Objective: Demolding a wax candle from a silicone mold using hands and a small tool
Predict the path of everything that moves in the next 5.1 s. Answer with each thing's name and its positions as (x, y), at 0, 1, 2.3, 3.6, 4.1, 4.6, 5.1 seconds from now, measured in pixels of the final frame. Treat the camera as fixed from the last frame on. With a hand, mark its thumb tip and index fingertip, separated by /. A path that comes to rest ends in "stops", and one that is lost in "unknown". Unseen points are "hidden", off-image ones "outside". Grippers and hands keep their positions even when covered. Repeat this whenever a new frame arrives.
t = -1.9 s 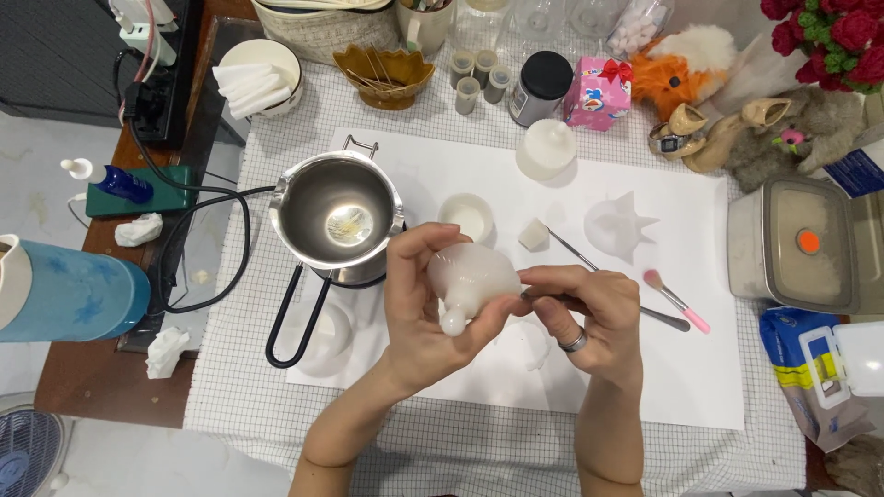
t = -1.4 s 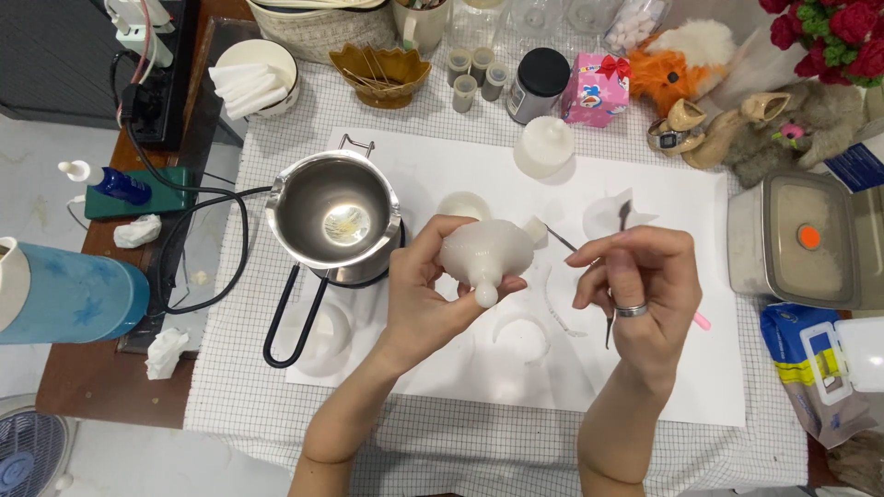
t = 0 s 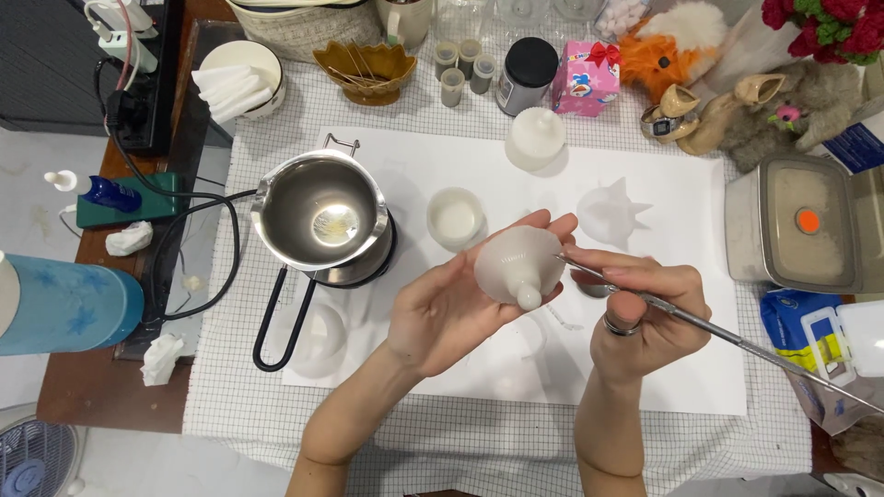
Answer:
white cone-shaped wax piece with knob: (519, 268) (504, 292) (524, 289) (522, 280) (538, 276) (538, 266) (527, 272)
double-ended metal carving tool: (704, 326) (601, 325) (620, 340) (615, 318) (618, 305) (626, 298) (625, 301)
left hand: (469, 253)/(545, 218) (481, 275)/(527, 281) (513, 265)/(553, 253) (494, 257)/(542, 242) (507, 260)/(548, 247) (503, 260)/(542, 249) (513, 274)/(530, 249)
right hand: (627, 303)/(614, 275) (543, 291)/(546, 270) (576, 255)/(563, 270) (555, 266)/(547, 264) (598, 235)/(560, 263) (582, 226)/(555, 263) (561, 242)/(556, 254)

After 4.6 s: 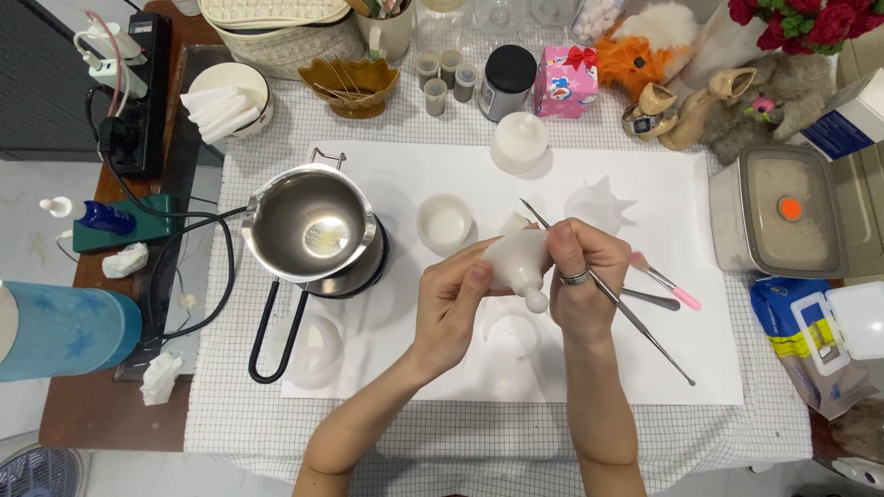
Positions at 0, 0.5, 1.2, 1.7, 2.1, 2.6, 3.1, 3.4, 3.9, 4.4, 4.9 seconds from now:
white cone-shaped wax piece with knob: (519, 264) (509, 270) (502, 279) (496, 276) (502, 282) (508, 284) (506, 293) (494, 270) (498, 285) (499, 293) (495, 295)
double-ended metal carving tool: (606, 290) (605, 293) (597, 298) (588, 298) (598, 301) (597, 302) (599, 296) (601, 291) (599, 299) (600, 301) (589, 299)
left hand: (483, 259)/(522, 247) (494, 272)/(509, 247) (486, 265)/(498, 259) (478, 255)/(493, 254) (482, 256)/(495, 259) (495, 266)/(502, 264) (490, 264)/(505, 274) (465, 252)/(483, 255) (478, 259)/(490, 271) (491, 265)/(501, 272) (484, 260)/(490, 286)
right hand: (560, 222)/(538, 261) (540, 239)/(537, 251) (523, 249)/(528, 267) (513, 256)/(518, 266) (527, 244)/(524, 275) (522, 244)/(524, 267) (514, 254)/(522, 272) (520, 254)/(519, 264) (518, 249)/(519, 278) (515, 266)/(517, 275) (500, 273)/(510, 276)

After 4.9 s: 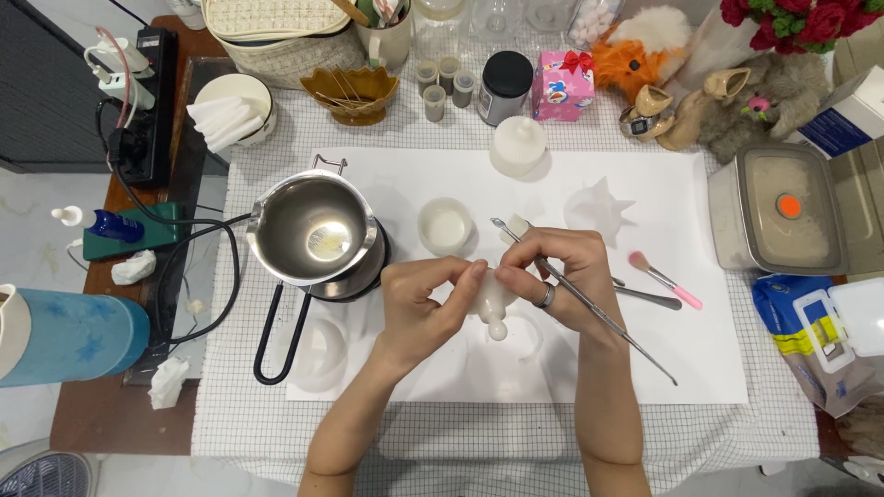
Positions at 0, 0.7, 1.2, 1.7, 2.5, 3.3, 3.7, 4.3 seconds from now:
white cone-shaped wax piece with knob: (490, 295) (499, 282) (504, 280) (498, 263) (447, 276) (433, 275) (430, 289) (452, 300)
double-ended metal carving tool: (583, 298) (595, 299) (580, 290) (594, 286) (616, 274) (567, 300) (553, 308) (575, 308)
left hand: (480, 261)/(486, 287) (483, 261)/(490, 269) (482, 256)/(493, 270) (469, 246)/(477, 238) (466, 269)/(471, 249) (445, 264)/(463, 246) (439, 276)/(461, 266) (458, 284)/(483, 284)
right hand: (495, 274)/(505, 277) (512, 261)/(510, 274) (524, 223)/(518, 261) (518, 244)/(525, 244) (595, 237)/(594, 184) (506, 294)/(508, 293) (497, 299)/(488, 303) (507, 296)/(502, 299)

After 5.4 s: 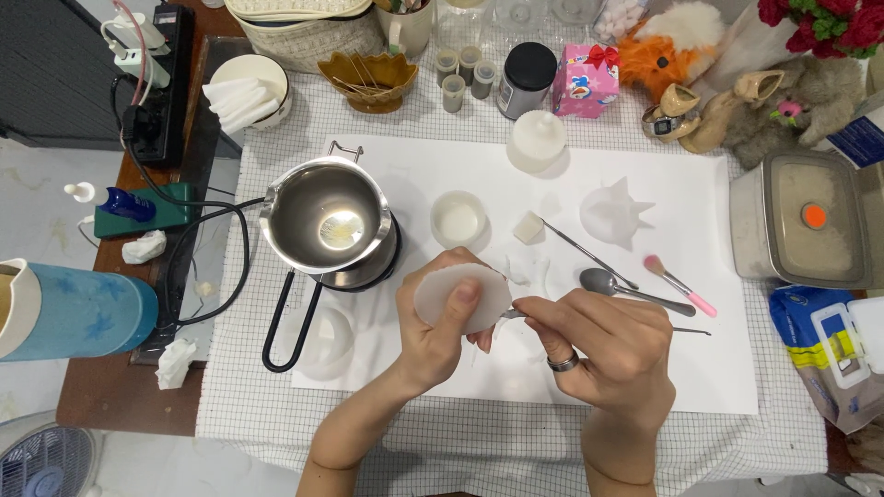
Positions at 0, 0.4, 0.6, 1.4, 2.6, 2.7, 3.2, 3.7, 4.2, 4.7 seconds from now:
white cone-shaped wax piece with knob: (463, 298) (462, 300) (461, 300) (467, 308) (474, 315) (477, 314) (496, 327) (490, 327) (500, 333) (486, 334)
double-ended metal carving tool: (605, 322) (606, 322) (607, 322) (615, 326) (620, 323) (622, 322) (631, 322) (633, 323) (641, 325) (626, 324)
left hand: (471, 283)/(489, 292) (471, 283)/(490, 299) (474, 283)/(489, 303) (482, 293)/(493, 314) (490, 299)/(500, 329) (490, 298)/(499, 329) (518, 304)/(521, 331) (513, 308)/(519, 333) (524, 320)/(526, 341) (519, 327)/(512, 345)
right hand: (552, 302)/(524, 309) (573, 313)/(522, 310) (578, 319)/(524, 309) (587, 321)/(525, 308) (554, 319)/(529, 319) (555, 316)/(530, 318) (559, 317)/(539, 318) (559, 317)/(540, 319) (570, 327)/(550, 320) (582, 316)/(550, 325)

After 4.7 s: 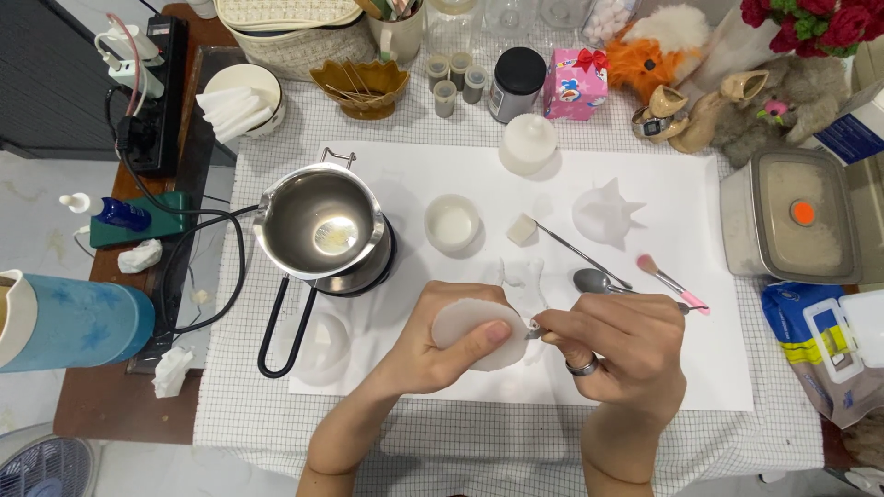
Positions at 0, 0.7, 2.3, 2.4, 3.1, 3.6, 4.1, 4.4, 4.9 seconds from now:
white cone-shaped wax piece with knob: (479, 333) (496, 343) (474, 290) (472, 287) (478, 292) (456, 289) (451, 295) stops
double-ended metal carving tool: (616, 320) (621, 317) hidden (694, 423) (607, 319) (596, 323) stops
left hand: (510, 325)/(505, 344) (526, 339)/(537, 343) (484, 285)/(509, 278) (498, 285)/(508, 276) (490, 289)/(491, 279) (463, 273)/(494, 281) (463, 276)/(473, 302) (463, 276)/(473, 304) (466, 279)/(473, 312)

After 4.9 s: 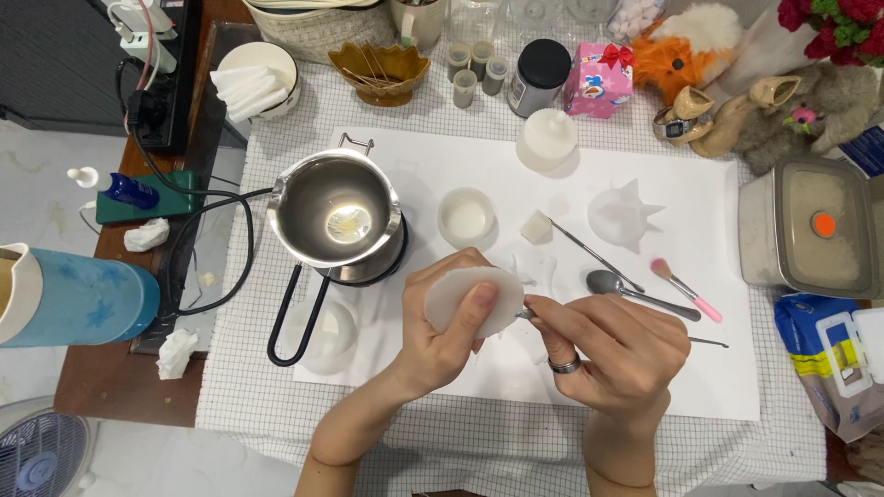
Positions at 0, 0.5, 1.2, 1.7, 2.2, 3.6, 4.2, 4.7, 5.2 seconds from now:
white cone-shaped wax piece with knob: (474, 302) (482, 306) (486, 309) (490, 308) (496, 311) (494, 319) (494, 321) (506, 329) (512, 333)
double-ended metal carving tool: (620, 329) (628, 330) (631, 327) (633, 325) (636, 324) (622, 327) (620, 312) (610, 300) (609, 303)
left hand: (490, 283)/(493, 316) (501, 289)/(497, 323) (506, 291)/(503, 315) (511, 291)/(505, 315) (517, 296)/(528, 307) (518, 308)/(514, 340) (519, 306)/(514, 336) (532, 315)/(520, 351) (542, 317)/(534, 351)
right hand: (576, 313)/(535, 303) (578, 303)/(542, 306) (581, 299)/(545, 304) (592, 307)/(549, 299) (601, 324)/(552, 298) (569, 331)/(550, 319) (570, 311)/(562, 314) (559, 323)/(552, 326) (561, 340)/(555, 343)

